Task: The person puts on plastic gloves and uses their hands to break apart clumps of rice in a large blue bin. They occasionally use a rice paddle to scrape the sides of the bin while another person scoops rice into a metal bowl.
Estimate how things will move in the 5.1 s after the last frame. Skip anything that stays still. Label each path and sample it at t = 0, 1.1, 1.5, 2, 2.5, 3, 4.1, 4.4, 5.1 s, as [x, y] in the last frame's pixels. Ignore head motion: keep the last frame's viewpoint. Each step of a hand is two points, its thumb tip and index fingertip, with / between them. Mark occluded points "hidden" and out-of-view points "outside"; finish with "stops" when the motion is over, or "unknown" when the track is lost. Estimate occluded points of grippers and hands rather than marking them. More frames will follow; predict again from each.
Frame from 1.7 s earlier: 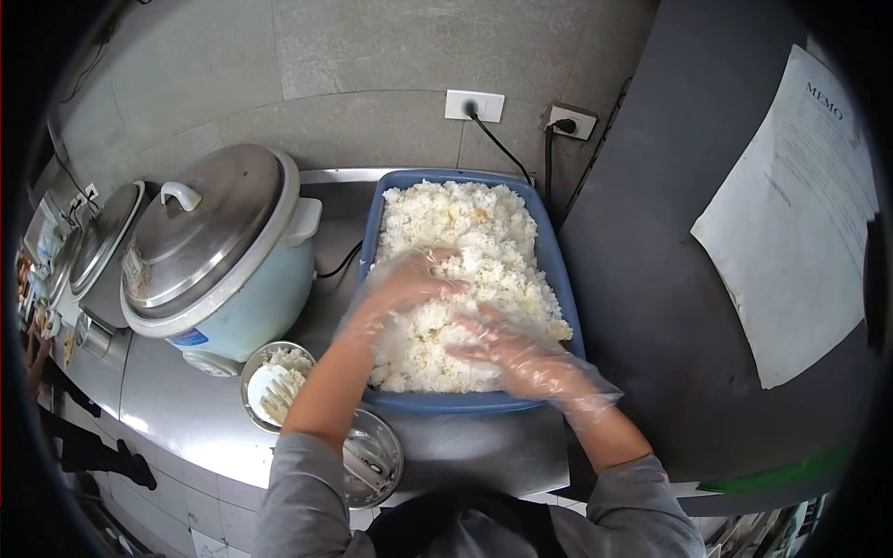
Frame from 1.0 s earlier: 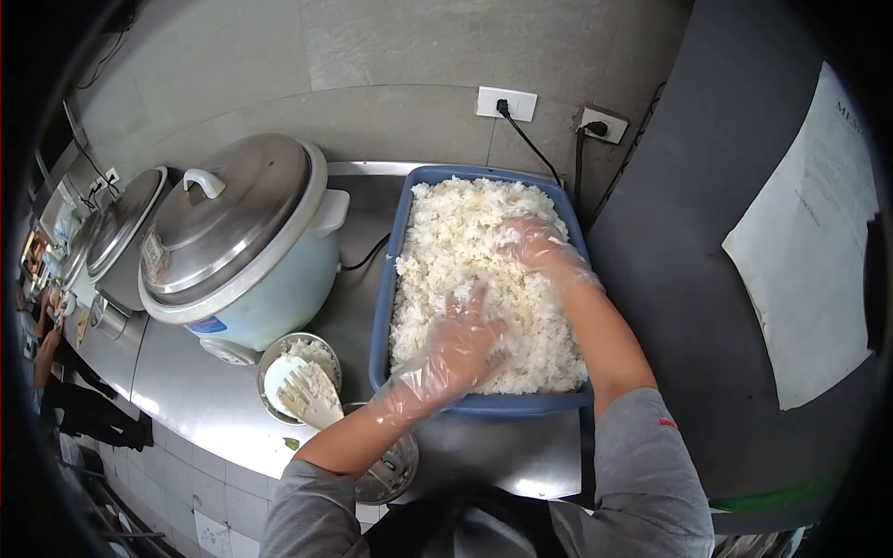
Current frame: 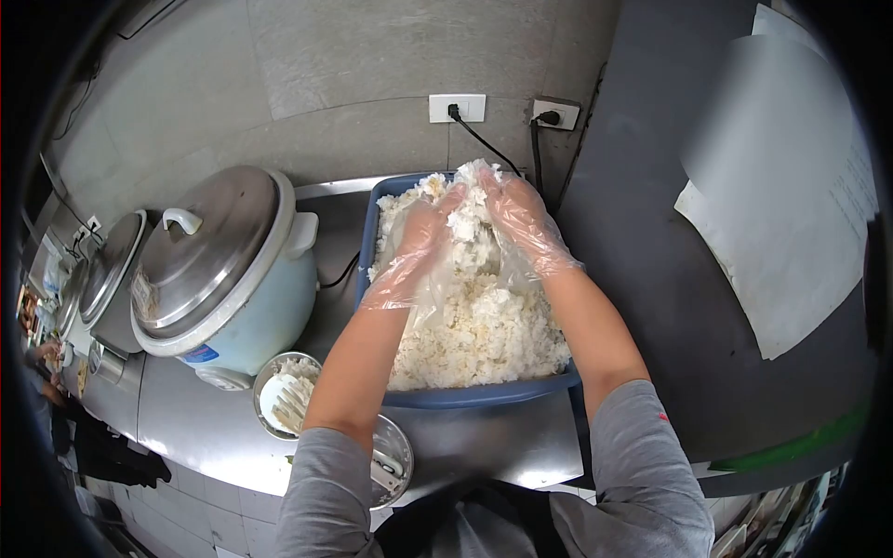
left hand: [463, 186]/[449, 204] [447, 232]/[430, 232] [449, 334]/[436, 273] [464, 230]/[446, 223] [457, 270]/[449, 217] [451, 266]/[432, 247] [475, 200]/[465, 193] [457, 197]/[449, 187] [446, 309]/[451, 269]
right hand: [478, 175]/[493, 188] [458, 254]/[440, 236] [475, 201]/[495, 192] [484, 202]/[492, 196] [499, 233]/[504, 230] [520, 365]/[537, 304] [485, 168]/[500, 183] [482, 197]/[499, 169] [502, 314]/[483, 296]

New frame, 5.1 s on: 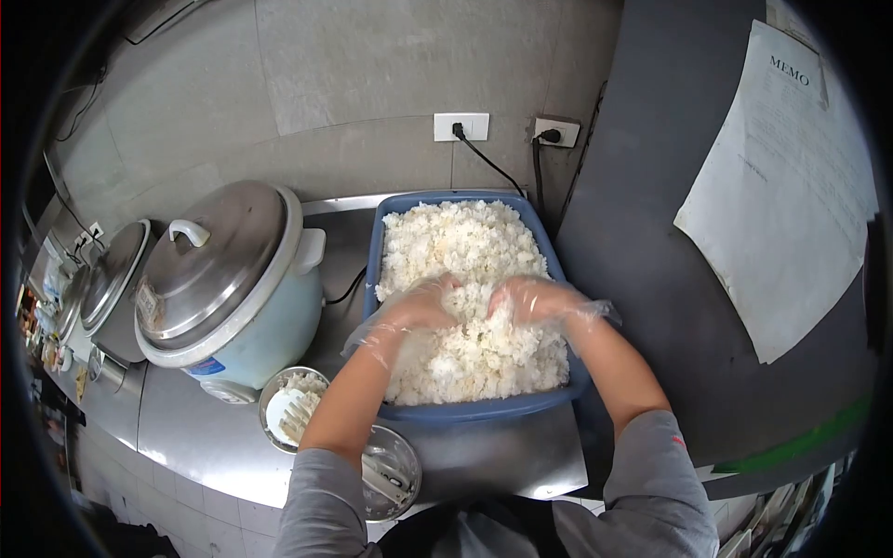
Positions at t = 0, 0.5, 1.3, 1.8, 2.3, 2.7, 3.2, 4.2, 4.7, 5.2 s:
left hand: [453, 325]/[457, 286] [477, 244]/[443, 248] [432, 396]/[416, 328] [473, 327]/[472, 316] [472, 252]/[451, 251] [463, 240]/[443, 248] [440, 291]/[453, 240] [459, 234]/[434, 242] [472, 303]/[479, 237] [457, 362]/[425, 289]
right hand: [508, 329]/[489, 312] [495, 224]/[517, 230] [541, 393]/[544, 332] [485, 325]/[500, 267] [475, 189]/[498, 188] [488, 186]/[503, 173] [471, 324]/[451, 284] [487, 206]/[525, 221] [510, 282]/[511, 243] [516, 377]/[532, 319]

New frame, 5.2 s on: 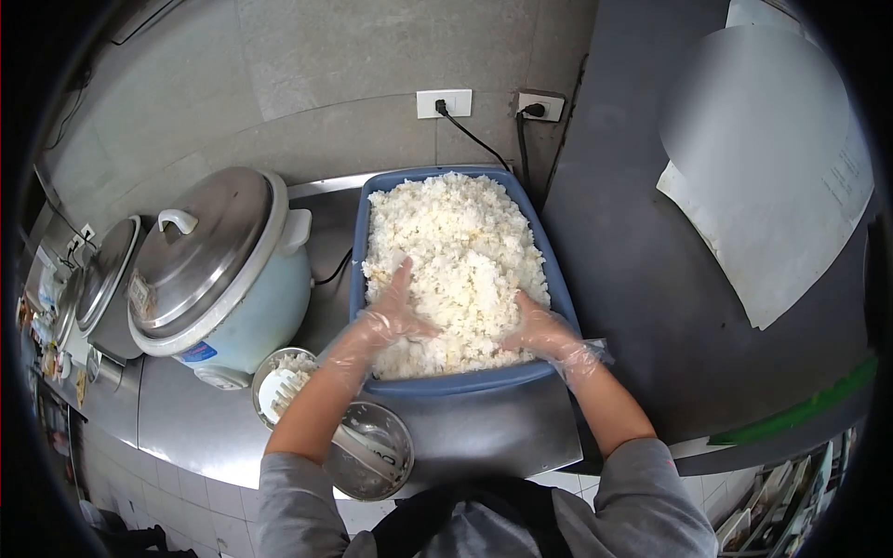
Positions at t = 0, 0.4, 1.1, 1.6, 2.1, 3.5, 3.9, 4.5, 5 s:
left hand: [444, 334]/[410, 263] [485, 270]/[443, 234] [448, 218]/[432, 195] [430, 335]/[442, 272] [439, 286]/[426, 254] [454, 346]/[460, 339] [434, 282]/[445, 283] [416, 262]/[406, 250] [426, 273]/[381, 246]
right hand: [504, 348]/[519, 290] [484, 290]/[488, 241] [462, 209]/[481, 181] [494, 344]/[468, 310] [479, 219]/[501, 218] [503, 322]/[486, 308] [495, 282]/[487, 266] [438, 281]/[417, 263] [424, 182]/[441, 173]

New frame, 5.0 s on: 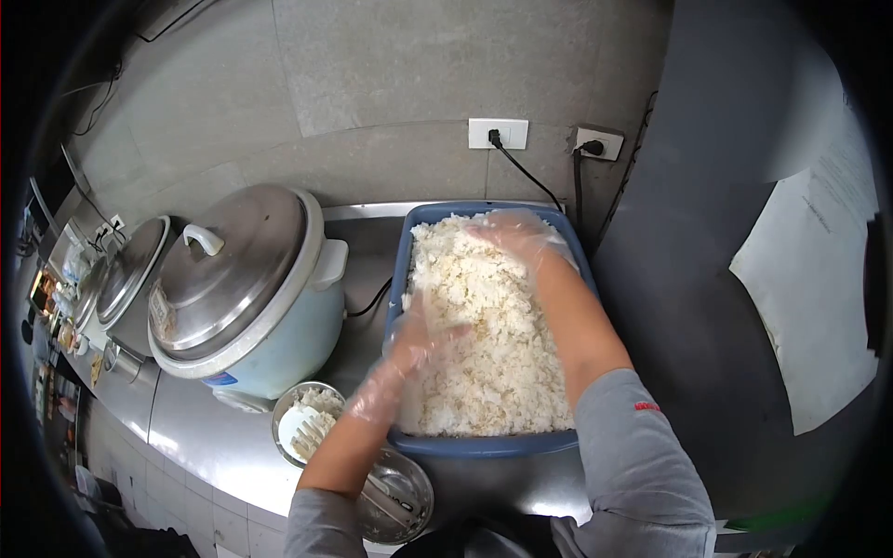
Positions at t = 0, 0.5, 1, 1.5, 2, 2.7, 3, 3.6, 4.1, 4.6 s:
cooked white rice: [488, 325] [500, 325] [509, 320] [518, 326] [518, 341] [495, 326] [502, 324] [499, 320] [511, 316] [506, 335]
left hand: [468, 328]/[422, 289] [515, 280]/[477, 258] [508, 242]/[491, 209] [482, 201]/[474, 211] [492, 267]/[494, 236] [438, 244]/[439, 252] [427, 240]/[429, 246] [462, 233]/[467, 234] [525, 206]/[507, 195] [482, 290]/[478, 247]
right hand: [474, 226]/[492, 214] [532, 255]/[525, 258] [509, 237]/[520, 211] [522, 233]/[522, 207] [543, 278]/[531, 263] [557, 238]/[554, 250] [552, 237]/[554, 252] [529, 237]/[518, 236] [518, 202]/[538, 178] [528, 288]/[538, 232]

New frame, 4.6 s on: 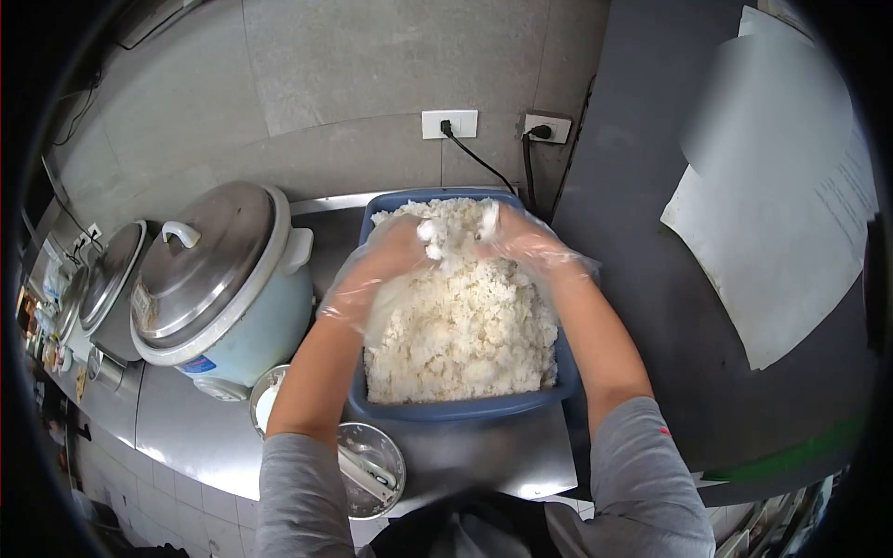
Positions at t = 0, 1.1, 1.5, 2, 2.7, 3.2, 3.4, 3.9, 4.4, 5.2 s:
left hand: [435, 263]/[429, 225] [448, 232]/[430, 209] [454, 184]/[428, 166] [426, 194]/[421, 205] [429, 387]/[417, 325] [418, 283]/[401, 276] [426, 271]/[408, 260] [459, 291]/[448, 240] [440, 280]/[446, 272] [469, 289]/[449, 244]
right hand: [473, 255]/[483, 208] [457, 227]/[463, 194] [455, 167]/[473, 143] [444, 203]/[459, 223] [483, 279]/[477, 255] [466, 250]/[469, 224] [472, 245]/[485, 218] [471, 261]/[467, 240] [460, 294]/[460, 281] [471, 307]/[464, 253]

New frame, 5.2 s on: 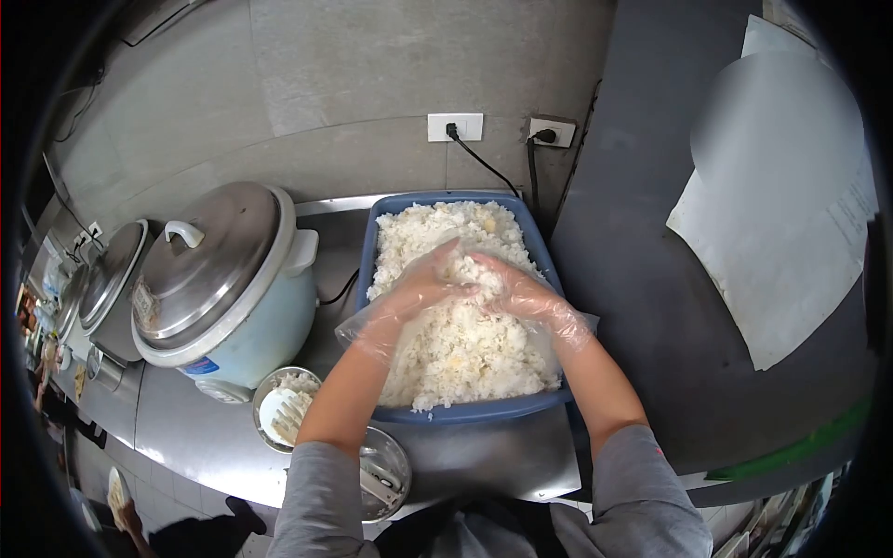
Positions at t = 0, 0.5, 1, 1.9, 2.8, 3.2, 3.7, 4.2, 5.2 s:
left hand: [477, 292]/[455, 247] [449, 219]/[433, 217] [455, 240]/[444, 225] [432, 316]/[422, 287] [464, 310]/[451, 297] [470, 316]/[447, 284] [488, 367]/[502, 319] [480, 288]/[482, 262] [428, 349]/[427, 299]
right hand: [478, 310]/[471, 256] [471, 216]/[486, 209] [485, 229]/[489, 222] [489, 362]/[476, 336] [507, 273]/[514, 253] [504, 281]/[519, 285] [514, 379]/[519, 347] [501, 282]/[495, 260] [509, 355]/[494, 338]

